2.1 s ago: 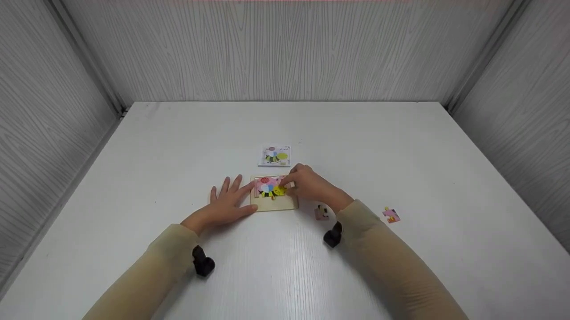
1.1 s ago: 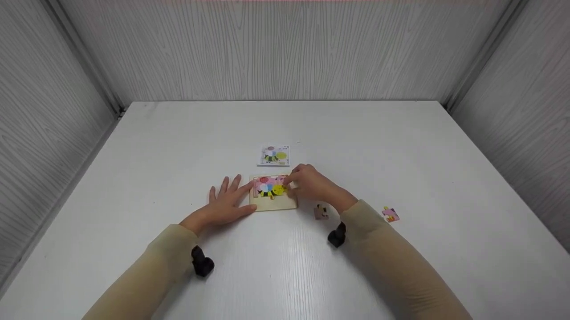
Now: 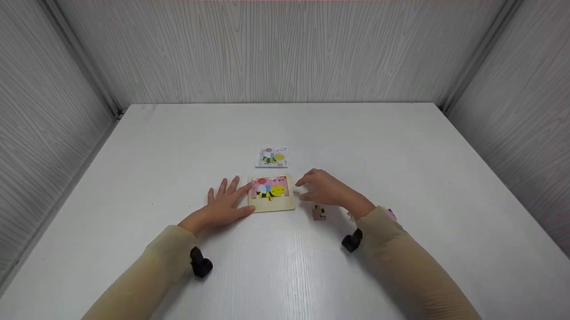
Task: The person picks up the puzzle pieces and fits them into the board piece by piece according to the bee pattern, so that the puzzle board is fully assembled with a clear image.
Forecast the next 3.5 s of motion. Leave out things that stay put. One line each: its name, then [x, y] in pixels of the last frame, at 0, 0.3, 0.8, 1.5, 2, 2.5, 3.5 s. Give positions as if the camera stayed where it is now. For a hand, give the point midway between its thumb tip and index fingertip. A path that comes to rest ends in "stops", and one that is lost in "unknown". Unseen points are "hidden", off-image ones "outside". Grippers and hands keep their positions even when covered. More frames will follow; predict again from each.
pink corner puzzle piece with bee tail stripes: [319, 212] [319, 212] [318, 213] [318, 213] [315, 211] [299, 203] hidden
right hand: [294, 189] [304, 193] [316, 210] [320, 214] [316, 209] [301, 202] unknown

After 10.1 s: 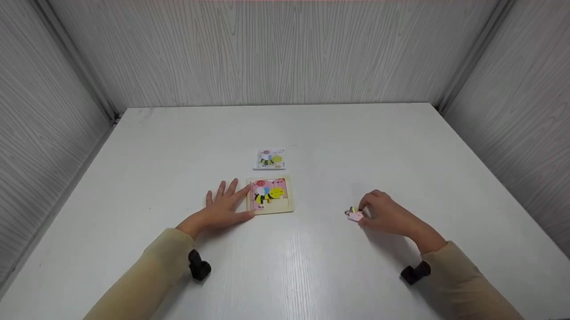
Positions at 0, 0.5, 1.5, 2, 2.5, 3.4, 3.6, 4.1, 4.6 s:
pink edge puzzle piece with bee belly and legs: [354, 215] [349, 208] [321, 198] [301, 197] [286, 197] [270, 204] stops
right hand: [356, 213] [351, 205] [323, 195] [303, 194] [288, 193] [271, 200] [270, 200] [268, 200] [262, 201]

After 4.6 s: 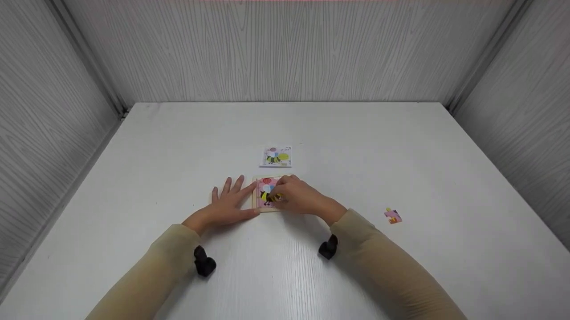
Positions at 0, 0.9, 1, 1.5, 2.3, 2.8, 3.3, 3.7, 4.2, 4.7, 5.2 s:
right hand: [268, 198] [271, 201] [272, 203] [272, 205] [279, 198] [298, 196] [316, 194] [334, 193] [362, 193] [383, 201] [386, 211]

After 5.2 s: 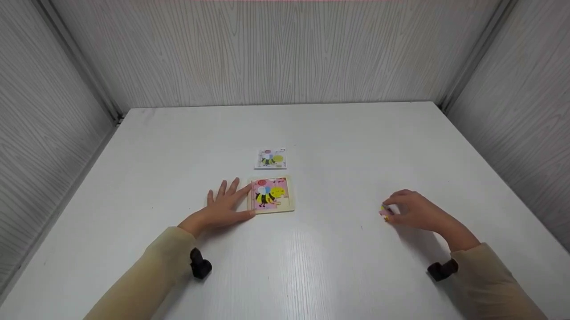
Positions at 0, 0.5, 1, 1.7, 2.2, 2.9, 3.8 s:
pink corner puzzle piece with orange patch: [387, 214] [387, 214] [387, 213] [386, 212] [378, 206] [355, 199] hidden
right hand: [380, 209] [381, 210] [381, 210] [380, 208] [372, 201] [348, 194] unknown

